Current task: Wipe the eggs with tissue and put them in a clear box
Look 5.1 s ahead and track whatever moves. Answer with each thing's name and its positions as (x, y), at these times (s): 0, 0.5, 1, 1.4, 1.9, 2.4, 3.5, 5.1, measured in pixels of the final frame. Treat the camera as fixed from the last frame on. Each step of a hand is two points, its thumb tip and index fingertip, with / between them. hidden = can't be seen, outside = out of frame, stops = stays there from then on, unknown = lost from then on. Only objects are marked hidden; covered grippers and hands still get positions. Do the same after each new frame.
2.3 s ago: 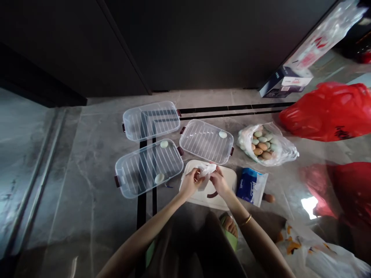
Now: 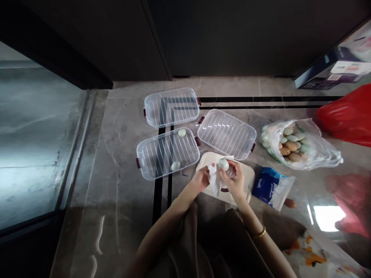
pale green egg: (224, 164) (220, 166) (229, 164) (222, 174) (215, 170) hidden hidden (234, 175)
crumpled white tissue: (215, 176) (216, 182) (215, 166) (218, 164) (215, 175) (228, 179) (220, 172) hidden
left hand: (212, 165)/(214, 170) (210, 162)/(224, 170) (215, 170)/(216, 168) (211, 163)/(216, 160) (209, 160)/(215, 161) (227, 179)/(231, 163) (218, 167)/(223, 159) (234, 182)/(236, 169)
right hand: (221, 169)/(226, 162) (219, 173)/(221, 163) (225, 169)/(230, 161) (214, 175)/(220, 166) (218, 173)/(217, 162) (225, 173)/(221, 165) (225, 171)/(220, 170) unknown

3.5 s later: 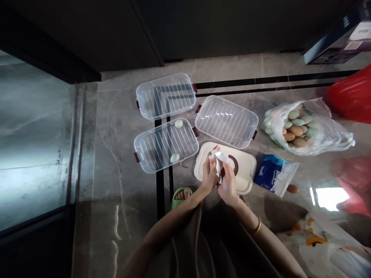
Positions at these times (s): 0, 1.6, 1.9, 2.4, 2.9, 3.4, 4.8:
pale green egg: hidden (233, 164) (226, 163) (205, 150) (185, 131) stops
crumpled white tissue: (219, 162) hidden (234, 169) (225, 153) (218, 163) (210, 153) (185, 163)
left hand: (216, 157)/(222, 149) (233, 171)/(236, 159) (228, 166)/(230, 159) (207, 153)/(203, 146) (188, 133)/(184, 128) (191, 134)/(176, 123) (180, 125)/(179, 122)

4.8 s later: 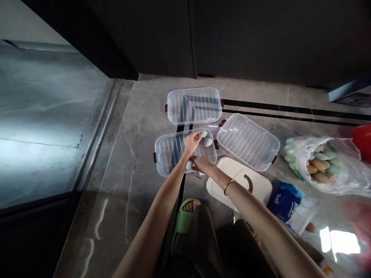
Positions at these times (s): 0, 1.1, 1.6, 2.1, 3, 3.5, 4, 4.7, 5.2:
pale green egg: (190, 164) hidden hidden hidden (209, 147) stops
crumpled white tissue: (200, 173) hidden hidden hidden hidden (300, 166) (307, 177) (321, 198) (281, 188)
brown egg: hidden hidden hidden hidden hidden hidden hidden (310, 176) (268, 177)
left hand: (203, 135)/(202, 132) (206, 143)/(206, 133) (205, 142)/(209, 137) (204, 139)/(204, 131) (205, 135)/(201, 129) (237, 145)/(238, 136) (272, 167)/(276, 170) (299, 188)/(303, 168) (271, 187)/(268, 168)
right hand: (191, 168)/(189, 161) (211, 150)/(208, 146) (213, 149)/(210, 145) (212, 150)/(210, 144) (211, 152)/(210, 143) (306, 155)/(304, 153) unknown

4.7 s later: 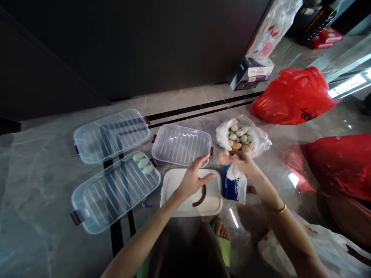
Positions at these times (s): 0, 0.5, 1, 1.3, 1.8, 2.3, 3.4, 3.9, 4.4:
crumpled white tissue: (234, 171) (205, 180) (197, 185) (207, 187) (214, 189) (214, 189) (240, 181) (228, 180) (229, 177)
brown egg: (224, 158) (186, 178) (191, 182) (197, 184) (205, 185) (204, 183) (239, 175) (228, 173) (227, 170)
flat white tissue sheet: hidden hidden (240, 185) (249, 181) (248, 187) (294, 185) (252, 170) stops
left hand: (213, 174)/(211, 156) (189, 188)/(187, 170) (192, 188)/(191, 173) (198, 189)/(197, 174) (207, 191)/(204, 177) (207, 189)/(203, 175) (244, 181)/(239, 169) (232, 179)/(228, 168) (232, 177)/(227, 165)
right hand: (226, 154)/(225, 156) (207, 177)/(207, 167) unknown

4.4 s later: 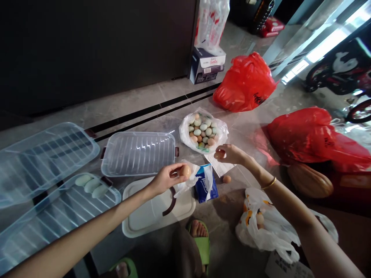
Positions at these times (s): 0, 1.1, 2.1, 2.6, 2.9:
crumpled white tissue: (188, 178) (172, 191) (154, 188) (157, 212) (154, 209)
brown egg: (185, 171) (168, 180) (142, 199) (153, 208) (143, 217)
brown egg: hidden (224, 161) (215, 163) stops
left hand: (189, 178)/(187, 165) (172, 188)/(172, 173) (145, 210)/(143, 188) (153, 214)/(153, 197) (149, 219)/(139, 192)

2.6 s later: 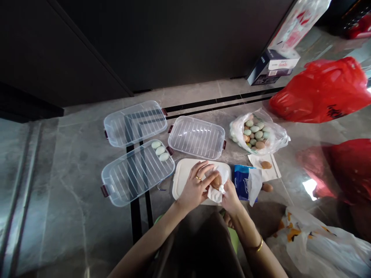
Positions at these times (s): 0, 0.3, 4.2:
crumpled white tissue: (219, 185) (219, 182) (205, 188)
brown egg: (216, 181) (212, 184) (206, 176)
left hand: (216, 186)/(220, 172) (216, 188)/(213, 163) (206, 177)/(212, 162)

